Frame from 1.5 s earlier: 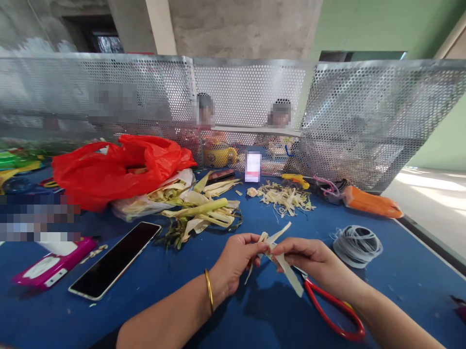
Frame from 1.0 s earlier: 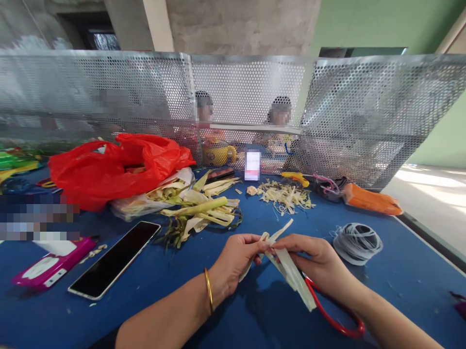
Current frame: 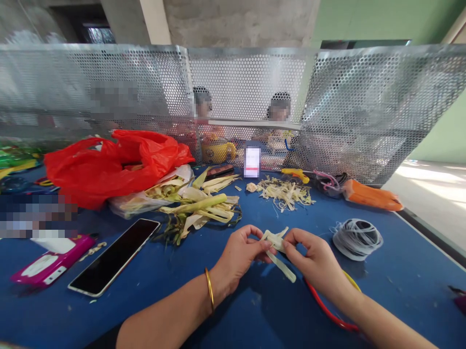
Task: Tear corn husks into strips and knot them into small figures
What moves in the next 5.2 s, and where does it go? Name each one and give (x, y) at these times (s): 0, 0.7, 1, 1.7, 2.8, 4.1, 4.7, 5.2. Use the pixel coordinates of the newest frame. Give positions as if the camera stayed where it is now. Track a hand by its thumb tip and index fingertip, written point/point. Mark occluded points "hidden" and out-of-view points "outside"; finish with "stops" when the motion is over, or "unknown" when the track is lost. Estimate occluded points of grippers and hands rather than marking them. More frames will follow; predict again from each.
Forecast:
knotted corn husk strips: (274, 242) (273, 246) (273, 246) (287, 277) (272, 248) (268, 240) stops
left hand: (277, 241)/(263, 239) (281, 249)/(275, 246) (283, 251)/(279, 248) (297, 282)/(293, 294) (284, 254)/(277, 262) (277, 247)/(276, 243) (275, 237)/(271, 238) (272, 237)/(271, 240)
right hand: (285, 242)/(291, 256) (280, 242)/(280, 247) (279, 243)/(280, 240) (276, 241)/(283, 252) (285, 238)/(284, 245) (269, 290)/(266, 292) (271, 250)/(278, 263) (280, 250)/(285, 266)

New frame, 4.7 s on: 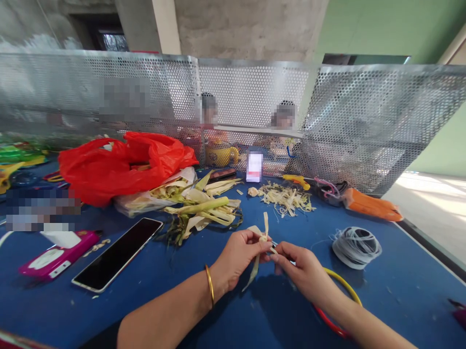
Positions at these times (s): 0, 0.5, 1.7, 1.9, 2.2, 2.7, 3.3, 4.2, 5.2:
knotted corn husk strips: (265, 242) (266, 243) (277, 260) (279, 266) (278, 263) (268, 241) (264, 241) (264, 237) (269, 243)
left hand: (275, 241)/(271, 242) (273, 240)/(271, 244) (285, 258)/(281, 274) (288, 270)/(285, 283) (287, 265)/(285, 278) (276, 248)/(277, 246) (269, 236)/(274, 237) (264, 229)/(269, 239) (274, 241)/(271, 247)
right hand: (271, 253)/(278, 267) (280, 254)/(285, 270) (278, 245)/(280, 261) (276, 247)/(279, 259) (282, 243)/(282, 250) (272, 277)/(262, 269) (280, 254)/(277, 247) (274, 251)/(277, 266) (286, 242)/(284, 249)

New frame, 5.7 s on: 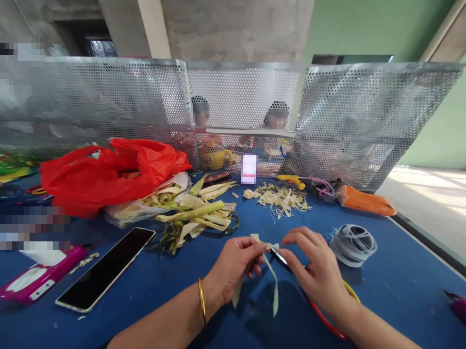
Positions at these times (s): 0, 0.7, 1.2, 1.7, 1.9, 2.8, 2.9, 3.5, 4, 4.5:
knotted corn husk strips: (265, 248) (282, 277) (265, 254) (259, 245) (261, 246) (267, 248) (268, 247) (269, 250) stops
left hand: (271, 245)/(263, 256) (281, 281)/(279, 295) (268, 254)/(269, 263) (265, 240)/(271, 249) (269, 243)/(275, 245) (278, 252)/(277, 254) (280, 254)/(278, 256) (282, 259)/(280, 260) (275, 248)/(275, 255) (279, 253)/(277, 252)
right hand: (278, 251)/(280, 254) (273, 252)/(276, 257) (285, 260)/(284, 262) (275, 270)/(267, 269) (278, 262)/(271, 262) (265, 289)/(256, 282) (263, 285)/(257, 282) (264, 287)/(258, 289) (280, 246)/(278, 258) (272, 244)/(280, 265)

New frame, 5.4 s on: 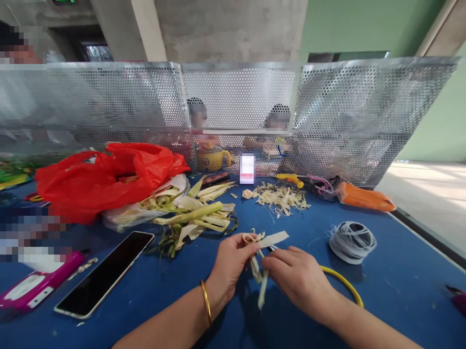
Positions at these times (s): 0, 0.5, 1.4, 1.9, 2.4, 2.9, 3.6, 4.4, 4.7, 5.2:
knotted corn husk strips: (258, 244) (269, 261) (265, 252) (267, 254) (257, 244) (256, 245) (257, 245) (269, 253) (272, 258) (278, 277)
left hand: (265, 245)/(260, 241) (284, 273)/(281, 274) (274, 255)/(268, 255) (277, 258)/(272, 259) (264, 245)/(262, 247) (261, 244)/(260, 244) (263, 246)/(260, 246) (276, 258)/(273, 256) (275, 263)/(275, 266) (277, 279)/(277, 289)
right hand: (271, 266)/(263, 271) (275, 253)/(280, 261) (289, 250)/(281, 253) (281, 244)/(274, 245) (296, 256)/(273, 257) (289, 263)/(268, 265) (286, 266)/(273, 272) (278, 257)/(284, 275) (277, 258)/(280, 271) (275, 258)/(278, 267)

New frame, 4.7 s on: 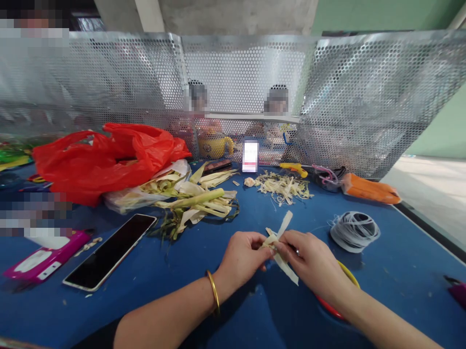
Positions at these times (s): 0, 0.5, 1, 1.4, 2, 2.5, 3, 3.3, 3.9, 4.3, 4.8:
knotted corn husk strips: (274, 243) (279, 262) (283, 262) (270, 245) (263, 233) (264, 233) (264, 233) (265, 238) (272, 244) (279, 259) (282, 268)
left hand: (277, 249)/(276, 252) (277, 263)/(277, 273) (288, 275)/(285, 283) (285, 250)/(277, 261) (277, 236)/(267, 247) (278, 239)/(277, 238) (273, 230)/(271, 234) (276, 236)/(270, 243) (276, 234)/(279, 250) (284, 256)/(284, 265) (290, 262)/(288, 276)
right hand: (278, 244)/(281, 256) (277, 243)/(279, 252) (289, 217)/(292, 228) (282, 236)/(280, 236) (262, 277)/(252, 264) (267, 294)/(254, 281) (278, 239)/(279, 241) (275, 242)/(282, 256) (282, 233)/(279, 244) (280, 230)/(280, 237) (280, 238)/(274, 234)

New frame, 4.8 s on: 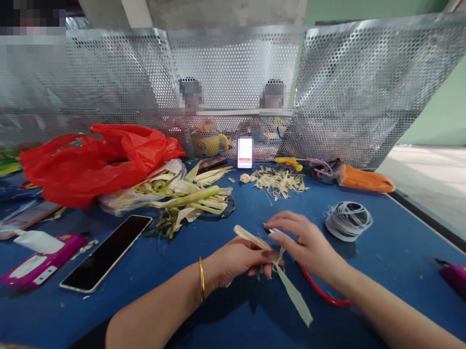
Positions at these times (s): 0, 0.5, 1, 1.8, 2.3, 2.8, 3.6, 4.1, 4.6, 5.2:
knotted corn husk strips: (275, 260) (277, 265) (266, 244) (257, 225) (257, 224) (267, 219) (271, 237) (259, 222) (266, 233) (257, 225)
left hand: (282, 253)/(282, 267) (287, 269)/(284, 278) (277, 241)/(273, 253) (264, 227)/(264, 225) (262, 218)/(265, 225) (267, 225)/(271, 218) (275, 235)/(279, 234) (262, 222)/(261, 223) (269, 231)/(273, 232) (261, 222)/(262, 222)
right hand: (273, 231)/(267, 228) (271, 231)/(271, 239) (274, 236)/(269, 240) (262, 265)/(253, 273) (268, 233)/(267, 234) (278, 219)/(277, 232) (278, 228)/(285, 241) (285, 210)/(282, 211) (267, 238)/(268, 241) (266, 235)/(274, 251)

